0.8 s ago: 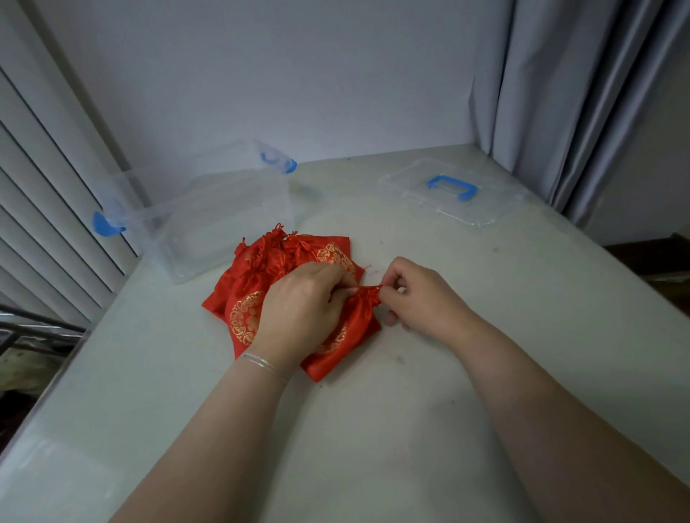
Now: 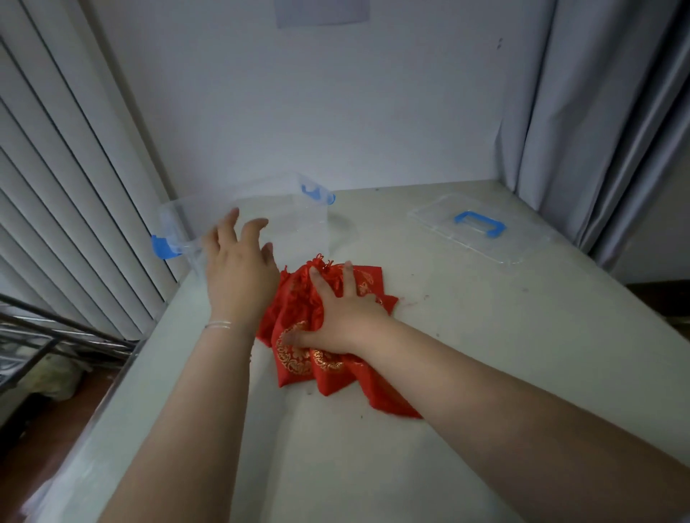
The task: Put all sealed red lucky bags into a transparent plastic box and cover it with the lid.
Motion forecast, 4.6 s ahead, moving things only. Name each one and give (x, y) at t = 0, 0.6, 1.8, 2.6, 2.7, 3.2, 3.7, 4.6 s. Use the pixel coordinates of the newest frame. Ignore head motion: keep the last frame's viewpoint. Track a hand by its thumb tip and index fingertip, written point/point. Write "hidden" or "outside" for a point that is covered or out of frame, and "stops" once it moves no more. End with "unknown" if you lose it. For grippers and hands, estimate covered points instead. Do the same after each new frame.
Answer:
transparent plastic box with blue latches: (253, 229) (266, 231) (342, 251) (354, 255) (354, 255) (354, 255) (353, 246) (358, 242)
bunch of red lucky bags: (323, 302) (332, 299) (368, 271) stops
bunch of red lucky bags: hidden hidden (378, 355) (368, 370) (370, 366) (361, 166) (363, 237) (366, 245)
left hand: (265, 244)/(259, 218) (248, 235)/(252, 235) (343, 242)/(344, 230) (341, 386)/(368, 328) (353, 382)/(374, 327) (340, 195)/(343, 121) (362, 242)/(349, 252) (356, 244)/(345, 247)
right hand: (283, 342)/(312, 268) (353, 299)/(350, 278) (378, 210)/(381, 215) (387, 373)/(379, 344) (389, 364)/(380, 343) (388, 169)/(374, 138) (415, 206)/(403, 206) (466, 249)/(481, 237)

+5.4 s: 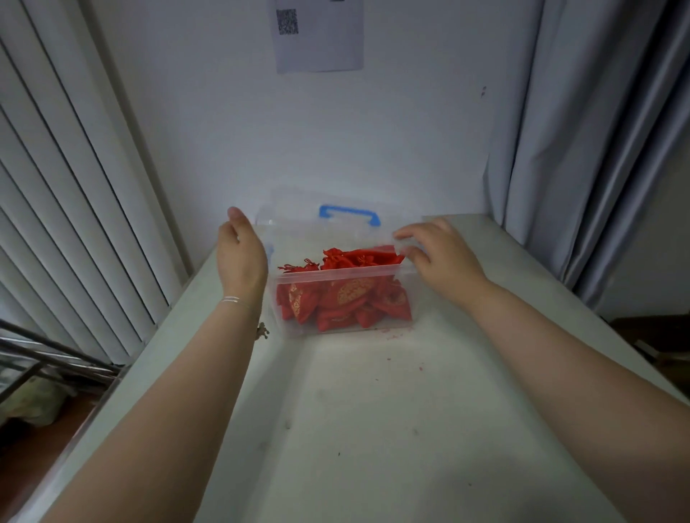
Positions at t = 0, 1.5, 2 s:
transparent lid with blue handle: (345, 221) (342, 242) (340, 241)
left hand: (233, 210)/(255, 222) (266, 257)/(242, 243) (249, 245)/(264, 252)
right hand: (403, 244)/(396, 234) (416, 245)/(417, 247) (417, 242)/(436, 221)

